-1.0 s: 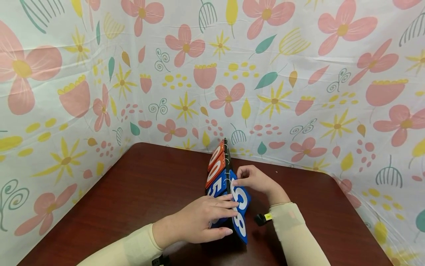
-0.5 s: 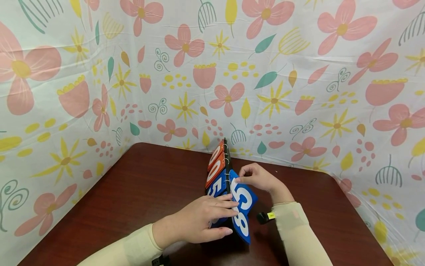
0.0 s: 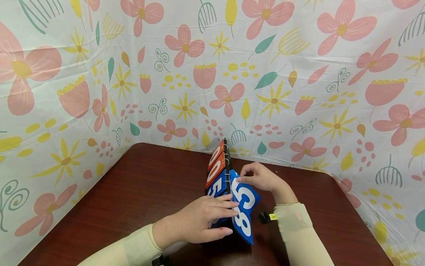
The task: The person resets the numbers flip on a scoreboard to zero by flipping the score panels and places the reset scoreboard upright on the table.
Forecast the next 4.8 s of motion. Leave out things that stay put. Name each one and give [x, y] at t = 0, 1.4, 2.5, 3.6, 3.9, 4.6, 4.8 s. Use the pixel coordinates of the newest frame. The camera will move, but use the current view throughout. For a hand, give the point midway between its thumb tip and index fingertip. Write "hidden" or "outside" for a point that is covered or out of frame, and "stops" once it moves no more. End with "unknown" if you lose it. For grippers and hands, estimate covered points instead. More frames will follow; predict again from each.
blue number card 5/4: [244, 194] [252, 187] [241, 165] [222, 166] [214, 162] [214, 187] [215, 188]
right hand: [246, 182] [259, 174] [242, 164] [227, 170] [225, 172] [226, 181] [229, 178]

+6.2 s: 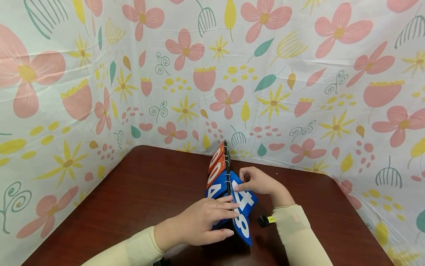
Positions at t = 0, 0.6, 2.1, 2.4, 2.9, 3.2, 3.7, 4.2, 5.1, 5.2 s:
blue number card 4/3: [242, 194] [245, 194] [243, 190] [243, 190] [246, 190] [249, 189] [254, 183] [254, 180] [253, 175] [253, 174]
right hand: [246, 186] [248, 185] [242, 182] [244, 185] [250, 185] [255, 179] [263, 167] [265, 164] [264, 156] [264, 155]

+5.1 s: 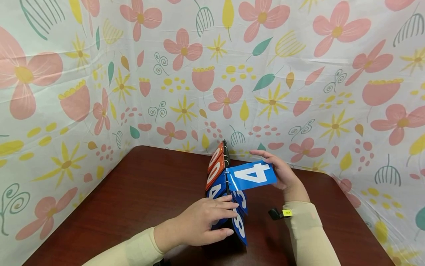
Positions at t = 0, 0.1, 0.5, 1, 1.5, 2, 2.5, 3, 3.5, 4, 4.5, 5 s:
blue number card 4/3: [252, 174] [252, 173] [248, 169] [246, 167] [239, 162] [233, 163] [228, 163] [228, 165] [210, 169] [207, 184] [215, 191] [216, 188]
right hand: [263, 155] [263, 154] [262, 153] [251, 161] [239, 160] [233, 163] [224, 175] [227, 171] [221, 176] [222, 184] [226, 187] [230, 174]

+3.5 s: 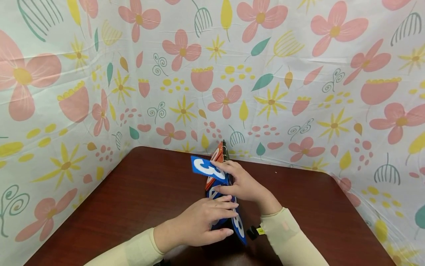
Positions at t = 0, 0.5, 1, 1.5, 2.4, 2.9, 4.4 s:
blue number card 4/3: [209, 168] [206, 184] [214, 190] stops
blue number card 3/2: [239, 198] [239, 198] [239, 198] [239, 198] [239, 198] [233, 191] [242, 190]
right hand: [221, 176] [221, 184] [226, 187] [229, 174] [235, 164] [237, 179] [246, 185]

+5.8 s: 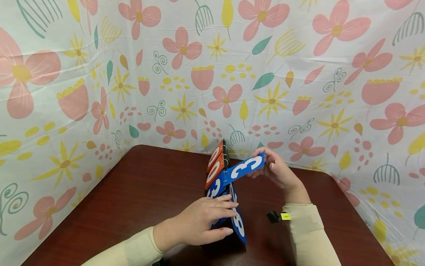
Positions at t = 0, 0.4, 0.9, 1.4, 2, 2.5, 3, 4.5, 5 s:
blue number card 3/2: [245, 167] [239, 164] [230, 165] [209, 167] [213, 190] stops
right hand: [265, 159] [243, 162] [228, 164] [221, 173] [223, 183] [250, 156] [250, 163] [242, 193] [247, 189]

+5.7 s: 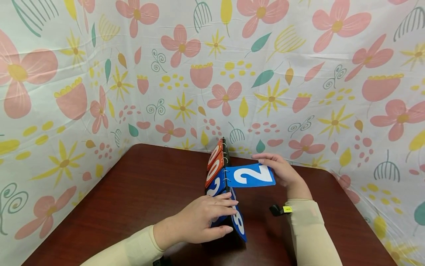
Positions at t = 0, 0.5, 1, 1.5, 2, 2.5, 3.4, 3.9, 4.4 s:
blue number card 2/1: [251, 176] [244, 165] [230, 160] [203, 171] [214, 187] stops
blue number card 1/0: [233, 194] [233, 194] [233, 194] [233, 194] [233, 194] [233, 194] [237, 193] [242, 184] [249, 177]
right hand: [261, 159] [257, 154] [232, 168] [224, 177] [225, 184] [235, 171] [244, 190] [250, 179] [262, 161]

